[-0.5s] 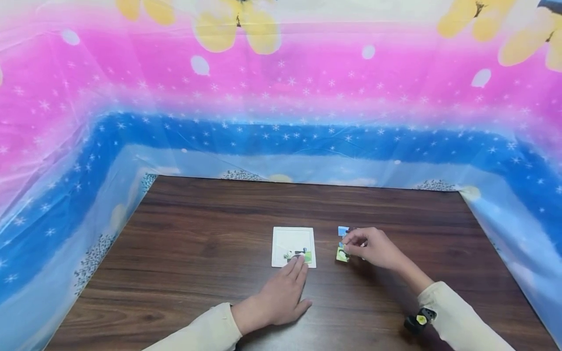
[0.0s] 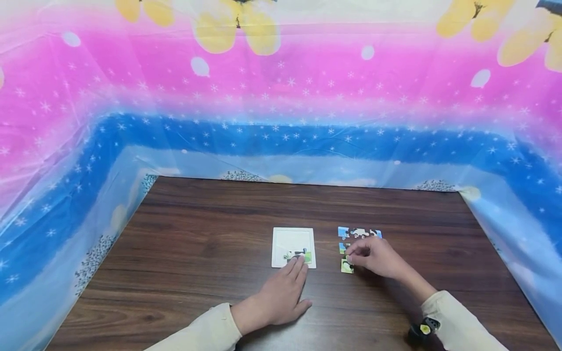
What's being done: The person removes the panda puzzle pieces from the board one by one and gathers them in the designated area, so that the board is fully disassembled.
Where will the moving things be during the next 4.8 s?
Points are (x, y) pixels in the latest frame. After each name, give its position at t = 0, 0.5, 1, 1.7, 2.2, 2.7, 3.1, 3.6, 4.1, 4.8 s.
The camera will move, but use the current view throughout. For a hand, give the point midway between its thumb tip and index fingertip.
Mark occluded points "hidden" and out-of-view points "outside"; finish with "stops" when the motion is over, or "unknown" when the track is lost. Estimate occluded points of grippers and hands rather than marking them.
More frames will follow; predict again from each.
black and green panda edge puzzle piece: (292, 255) (292, 255) (292, 255) (292, 255) (292, 257) (293, 257) (292, 258) (292, 258) (301, 243) (355, 249)
right hand: (339, 253) (335, 249) (308, 241) (285, 245) (284, 248) (283, 249) (284, 251) (283, 250) (294, 235) (346, 243)

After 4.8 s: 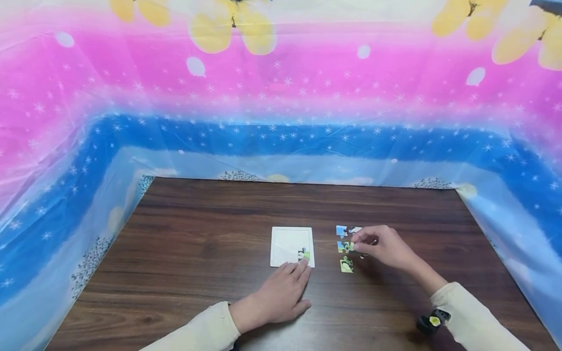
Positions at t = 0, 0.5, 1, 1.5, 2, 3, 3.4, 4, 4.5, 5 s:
black and green panda edge puzzle piece: (353, 248) (364, 264) (366, 267) stops
green and white panda corner puzzle piece: (304, 254) (304, 254) (304, 254) (304, 254) (304, 254) (305, 256) (308, 255) (360, 253) (384, 265) (387, 270)
left hand: (304, 279) (301, 271) (286, 268) stops
right hand: (343, 241) (353, 255) (354, 259) (341, 248) (311, 245) (296, 250) (304, 244) (352, 242) (373, 251) (376, 257)

